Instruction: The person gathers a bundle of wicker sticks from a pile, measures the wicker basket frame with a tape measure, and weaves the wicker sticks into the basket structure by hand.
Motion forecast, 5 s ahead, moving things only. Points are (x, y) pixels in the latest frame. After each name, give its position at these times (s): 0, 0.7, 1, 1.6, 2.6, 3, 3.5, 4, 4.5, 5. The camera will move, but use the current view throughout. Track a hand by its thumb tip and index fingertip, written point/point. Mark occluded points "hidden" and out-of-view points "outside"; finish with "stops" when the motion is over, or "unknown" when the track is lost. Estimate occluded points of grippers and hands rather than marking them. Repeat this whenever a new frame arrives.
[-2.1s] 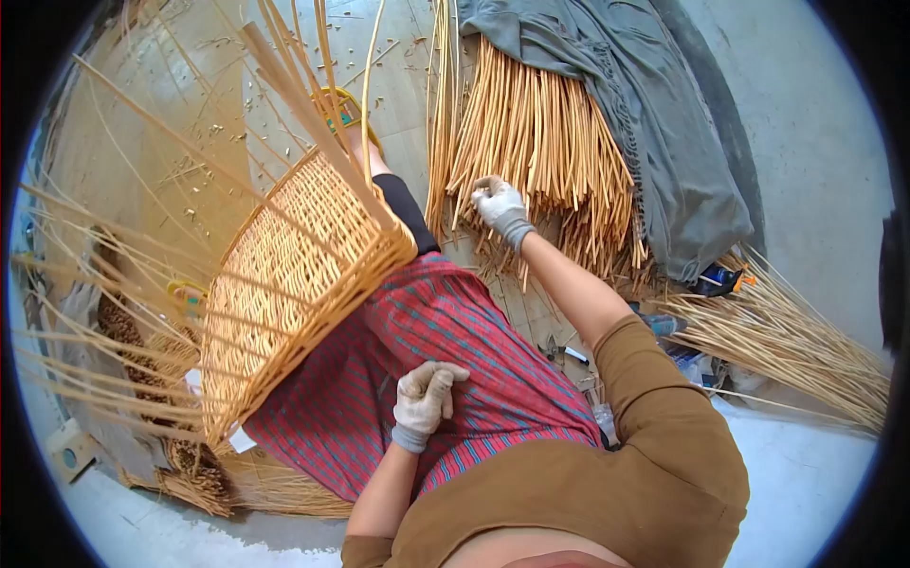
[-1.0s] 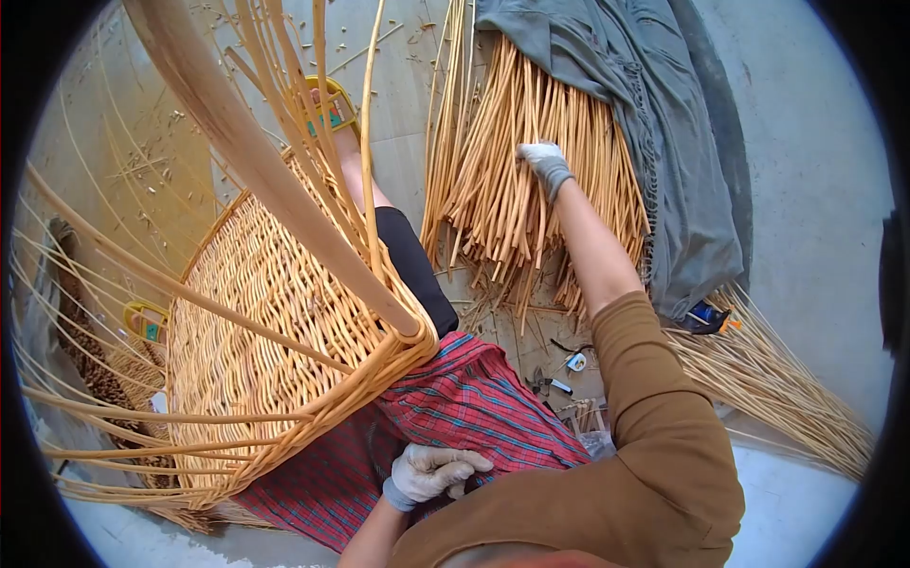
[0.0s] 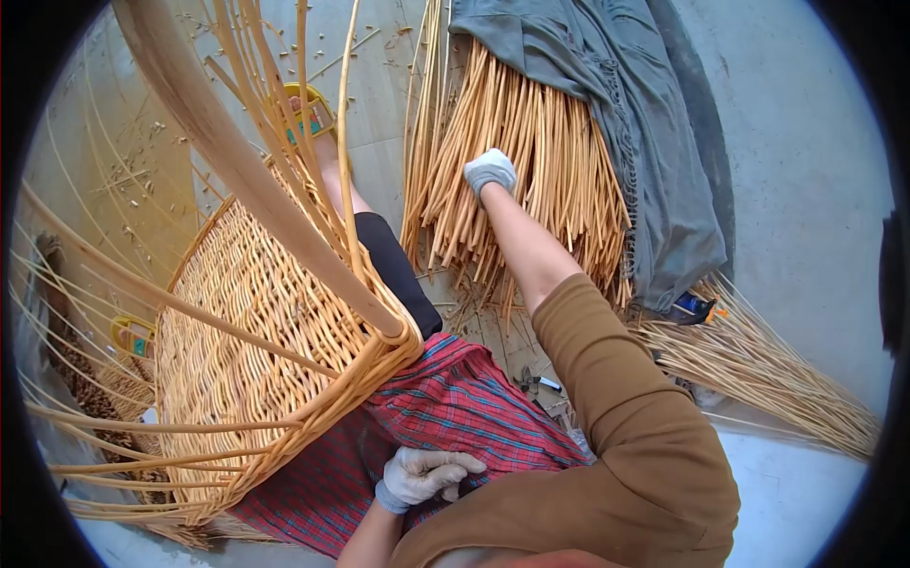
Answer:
bundle of wicker sticks: hidden hidden hidden (566, 225) (510, 239) (509, 241) (510, 242) (508, 246) stops
left hand: (460, 470)/(476, 461) (458, 470)/(474, 461) (455, 471)/(471, 465) (503, 395)/(492, 348) (517, 319)/(513, 310) (513, 318)/(509, 307) (511, 316)/(506, 306) (498, 313)/(501, 303) (479, 313)/(492, 310) (480, 322)/(491, 311)
right hand: (469, 167)/(480, 169) (466, 164)/(482, 160) (462, 162)/(473, 166) (548, 230)/(542, 244) (542, 165)/(540, 173) (534, 178)/(531, 173) (527, 180)/(544, 179) (499, 189)/(520, 178) (513, 197)/(519, 186) (502, 202)/(524, 185)

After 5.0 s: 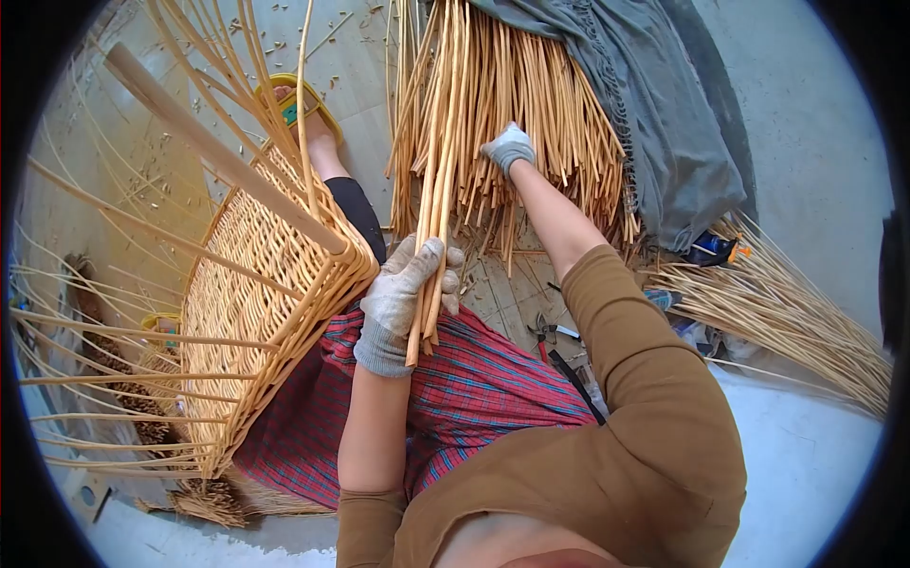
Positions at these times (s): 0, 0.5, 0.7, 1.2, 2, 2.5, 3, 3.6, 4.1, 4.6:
bundle of wicker sticks: (442, 170) (442, 175) (440, 174) (444, 179) (446, 177) (470, 167) (491, 183) (523, 278) (435, 236) (451, 221)
left hand: (428, 243)/(445, 235) (440, 244)/(448, 240) (441, 244)/(449, 240) (444, 242)/(450, 241) (441, 241)/(450, 237) (466, 241)/(482, 236) (506, 265)/(520, 253) (508, 334)/(564, 321) (368, 316)/(437, 293) (403, 319)/(454, 288)
right hand: (485, 147)/(508, 129) (490, 146)/(504, 135) (490, 145)/(502, 135) (471, 157)/(492, 154) (482, 155)/(495, 155) (586, 164)/(560, 169) (589, 315)/(562, 309) (515, 418)/(497, 390) (518, 179)/(513, 165) (531, 137)/(537, 136)

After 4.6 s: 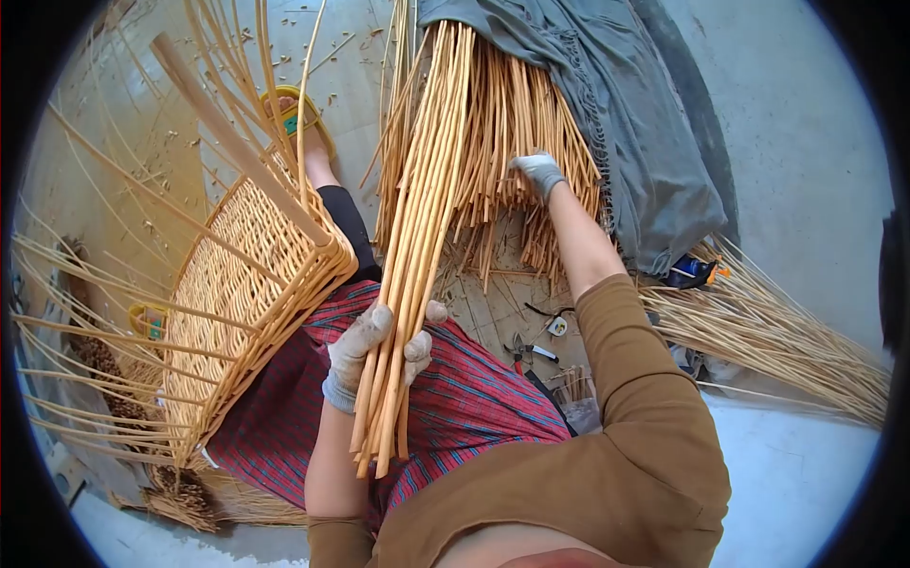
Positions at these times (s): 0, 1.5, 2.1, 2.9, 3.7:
bundle of wicker sticks: (424, 220) (431, 223) (428, 220) (433, 228) (463, 248)
left hand: (374, 304)/(425, 284) (390, 300)/(433, 287) (388, 298)/(436, 293) (393, 302)/(435, 294) (474, 320)/(443, 264)
right hand: (512, 160)/(518, 159) (515, 157)/(534, 148) (524, 152)/(533, 139) (508, 164)/(503, 172) (406, 446)/(438, 420)

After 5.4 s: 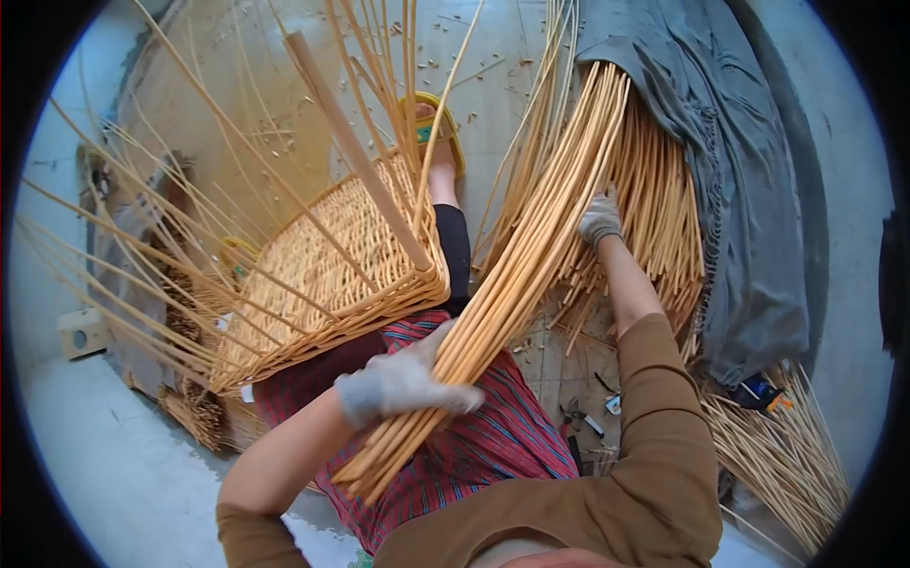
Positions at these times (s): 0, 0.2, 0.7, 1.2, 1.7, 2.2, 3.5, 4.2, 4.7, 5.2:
woven wicker basket frame: (338, 270) (338, 270) (338, 270) (338, 270) (338, 270) (338, 270) (338, 270) (319, 272) (322, 284) (313, 297)
bundle of wicker sticks: (533, 256) (496, 311) (493, 296) (454, 313) (518, 398) (447, 417) (468, 425) stops
single wicker stick: hidden hidden hidden hidden hidden hidden (516, 249) (303, 196) (510, 173) (547, 200)
left hand: (484, 406)/(475, 337) (371, 554)/(367, 494) (346, 536)/(326, 510) (265, 524)/(258, 513) (303, 499)/(302, 496) (348, 467)/(346, 455) (320, 341)/(287, 315) (346, 270)/(352, 286) (352, 275)/(349, 291) (369, 321)/(322, 289)
right hand: (573, 213)/(579, 198) (572, 212)/(580, 193) (579, 278)/(537, 243) (338, 561)/(336, 548) (628, 472)/(596, 451) (390, 464)/(389, 454) (502, 257)/(501, 255) (240, 170)/(249, 143) (482, 189)/(454, 226) (420, 284)/(424, 286)

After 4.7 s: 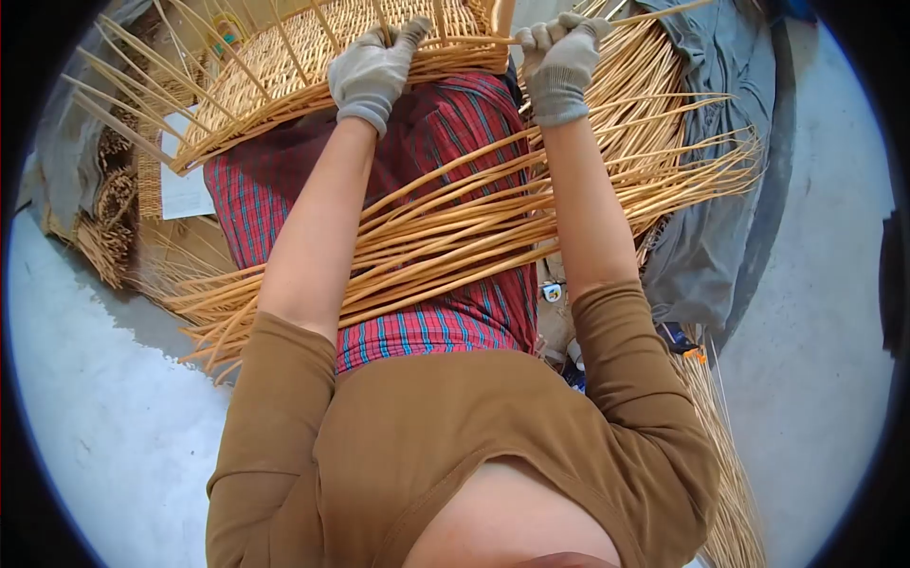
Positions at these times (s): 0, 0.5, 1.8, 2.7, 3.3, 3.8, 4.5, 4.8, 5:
woven wicker basket frame: (341, 57) (338, 57) (337, 53) (312, 49) (305, 60) (305, 60) (305, 60) (313, 48) (319, 51)
single wicker stick: (604, 26) (640, 48) (623, 44) (627, 50) stops
single wicker stick: hidden hidden hidden hidden (380, 219) (412, 212) (560, 50) (571, 63) (575, 58)
left hand: (429, 28)/(397, 52) (423, 74)/(408, 18) (350, 93)/(357, 54) (390, 79)/(395, 46) (326, 245)/(330, 230) (357, 233)/(354, 232) (308, 115)/(325, 88) (266, 36)/outside (320, 24)/outside
right hand: (596, 18)/(566, 25) (517, 49)/(509, 57) outside outside/(369, 17) (434, 181)/(431, 166) (379, 284)/(358, 259) (568, 56)/(570, 51) (560, 65)/(561, 61) (557, 61)/(559, 58)

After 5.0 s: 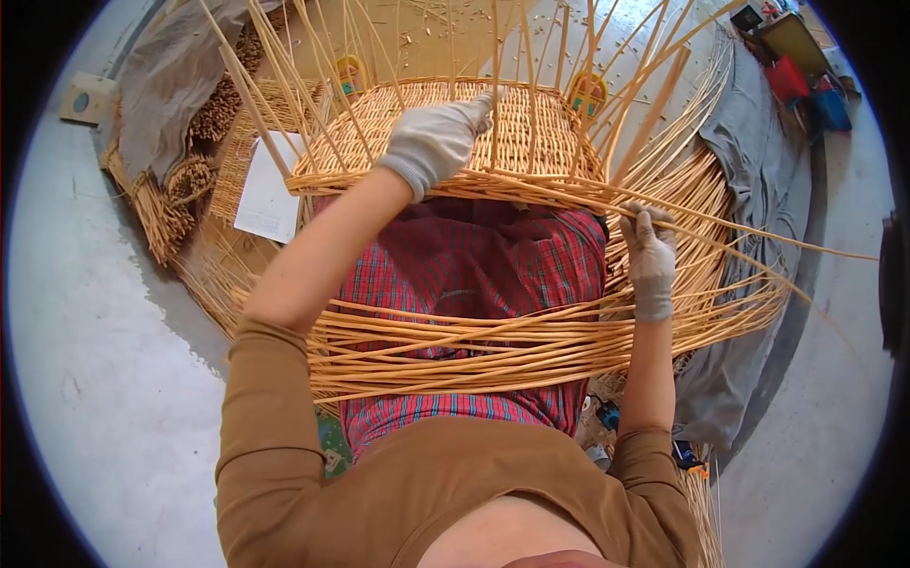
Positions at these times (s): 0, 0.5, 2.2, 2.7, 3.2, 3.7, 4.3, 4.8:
woven wicker basket frame: (452, 142) (447, 137) (477, 138) (452, 138) stops
tape measure: (587, 404) (587, 404) (587, 404) (572, 400) (620, 359) (403, 37) (463, 9) (437, 13)
single wicker stick: (668, 226) (515, 48) hidden hidden hidden (724, 225) stops
left hand: (474, 126)/(496, 91) (513, 159)/(509, 162) (575, 168)/(563, 148) (503, 280)/(501, 268) (600, 356)/(608, 340) (219, 69)/(222, 68) (227, 48)/(234, 38) (222, 57)/(229, 48)
right hand: (647, 214)/(648, 211) (537, 43)/(535, 18) (688, 296)/(696, 265) (572, 396)/(581, 389) (609, 377)/(633, 349) (706, 123)/(719, 126) (694, 70)/(689, 52) (690, 65)/(650, 24)

